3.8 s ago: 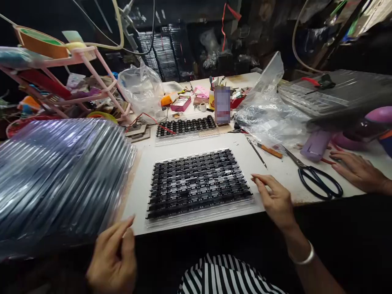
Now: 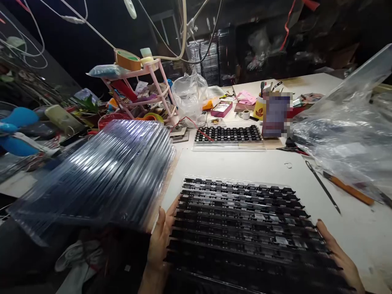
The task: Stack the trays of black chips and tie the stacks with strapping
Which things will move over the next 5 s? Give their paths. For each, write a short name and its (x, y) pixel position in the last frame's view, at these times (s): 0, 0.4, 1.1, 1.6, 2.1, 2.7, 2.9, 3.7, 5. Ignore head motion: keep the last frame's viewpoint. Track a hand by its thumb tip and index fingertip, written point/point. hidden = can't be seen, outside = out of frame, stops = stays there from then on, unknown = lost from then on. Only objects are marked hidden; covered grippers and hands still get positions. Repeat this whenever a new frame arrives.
clear plastic tray of black chips: (242, 229) (242, 223) (245, 225) (241, 226) (234, 217) (232, 215) (235, 219) (238, 217) (231, 209)
left hand: (167, 208)/(180, 193) (175, 206)/(181, 188) (183, 203)/(189, 190) (189, 198)/(191, 187) (170, 203)/(179, 193) (182, 204)/(180, 192) (183, 205)/(180, 191) (183, 208)/(184, 192) unknown

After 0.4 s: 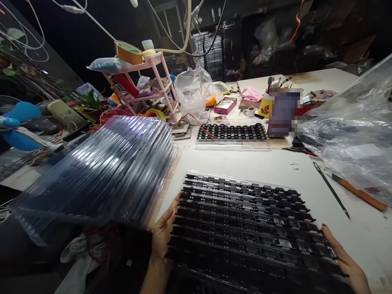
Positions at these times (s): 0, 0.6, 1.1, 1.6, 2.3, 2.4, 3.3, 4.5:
clear plastic tray of black chips: (245, 225) (248, 228) (244, 228) (239, 219) (236, 216) (239, 220) (240, 218) (235, 209)
left hand: (176, 206)/(182, 187) (184, 202)/(190, 189) (190, 198)/(193, 187) (171, 202)/(180, 192) (183, 204)/(181, 191) (184, 204)/(181, 190) (184, 208)/(186, 191) unknown

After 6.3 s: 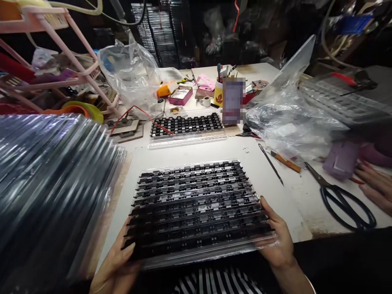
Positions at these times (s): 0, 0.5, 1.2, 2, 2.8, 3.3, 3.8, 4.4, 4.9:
clear plastic tray of black chips: (196, 208) (196, 202) (201, 205) (197, 202) (196, 202) (196, 203) (198, 200) (198, 202) (200, 203)
left hand: (129, 237)/(128, 214) (126, 235)/(127, 212) (130, 243)/(134, 210) (121, 242)/(127, 215) (129, 237)/(132, 209) (133, 232)/(123, 212) (131, 239)/(129, 219) stops
right hand: (256, 199)/(250, 197) (264, 195)/(247, 191) (270, 202)/(258, 194) (257, 205)/(253, 192) (260, 199)/(250, 187) (251, 219)/(256, 192) (189, 291)/(180, 263) outside/(174, 285) (280, 223)/(271, 210)

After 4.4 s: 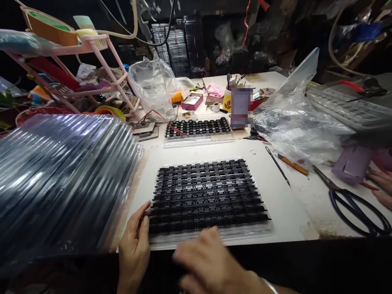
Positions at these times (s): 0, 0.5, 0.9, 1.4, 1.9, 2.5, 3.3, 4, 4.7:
clear plastic tray of black chips: (207, 194) (209, 195) (212, 198) (206, 196) (207, 196) (208, 196) (208, 200) (207, 202) (213, 211)
left hand: (148, 217)/(149, 203) (150, 217)/(151, 203) (148, 216)/(148, 202) (153, 213)/(151, 200) (154, 212)/(151, 200) (154, 213)/(151, 202) (153, 233)/(152, 219) (144, 237)/(146, 221) (139, 243)/(144, 224)
right hand: (195, 266)/(188, 253) (285, 216)/(277, 205) (281, 209)/(273, 198) (274, 209)/(271, 212) (270, 205)/(271, 214) (266, 202)/(271, 210) (206, 237)/(200, 234) (276, 224)/(271, 211) (295, 227)/(283, 214)

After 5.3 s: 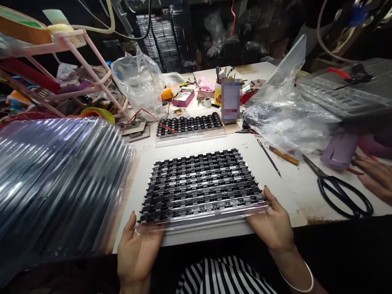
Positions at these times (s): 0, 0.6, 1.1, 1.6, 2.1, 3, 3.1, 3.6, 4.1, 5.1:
clear plastic tray of black chips: (201, 185) (206, 185) (208, 183) (207, 183) (200, 181) (198, 180) (200, 180) (204, 180) (203, 178) (194, 173)
left hand: (140, 214)/(144, 198) (142, 213)/(144, 200) (134, 215)/(146, 200) (138, 214)/(144, 200) (134, 214)/(141, 197) (142, 217)/(144, 196) (142, 216)/(145, 196) (140, 216)/(145, 211) (135, 214)/(147, 207) (124, 205)/(141, 199)
right hand: (263, 186)/(253, 182) (260, 189)/(253, 180) (261, 189)/(250, 180) (261, 189)/(251, 179) (258, 185)/(251, 176) (264, 185)/(252, 175) (264, 185)/(252, 175) (263, 187)/(255, 180) (264, 190)/(253, 194) (273, 179)/(253, 191)

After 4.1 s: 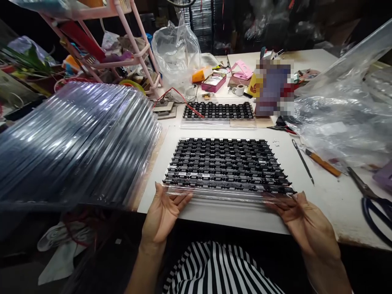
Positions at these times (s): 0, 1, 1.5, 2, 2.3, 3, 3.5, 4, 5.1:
clear plastic tray of black chips: (225, 167) (219, 159) (227, 161) (211, 179) (207, 181) (221, 183) (224, 185) (222, 177) (222, 171)
left hand: (162, 183)/(173, 180) (155, 173)/(170, 171) (158, 177)/(166, 179) (156, 192)/(156, 180) (190, 220)/(179, 198) (233, 155)/(230, 140) (157, 180)/(158, 169) (170, 162)/(171, 155) (148, 160)/(156, 150)
right hand: (297, 192)/(281, 193) (318, 182)/(287, 189) (305, 188)/(282, 196) (240, 238)/(244, 260) (268, 181)/(261, 174) outside/(169, 243) (305, 204)/(293, 191) (280, 175)/(273, 165) (313, 181)/(299, 165)

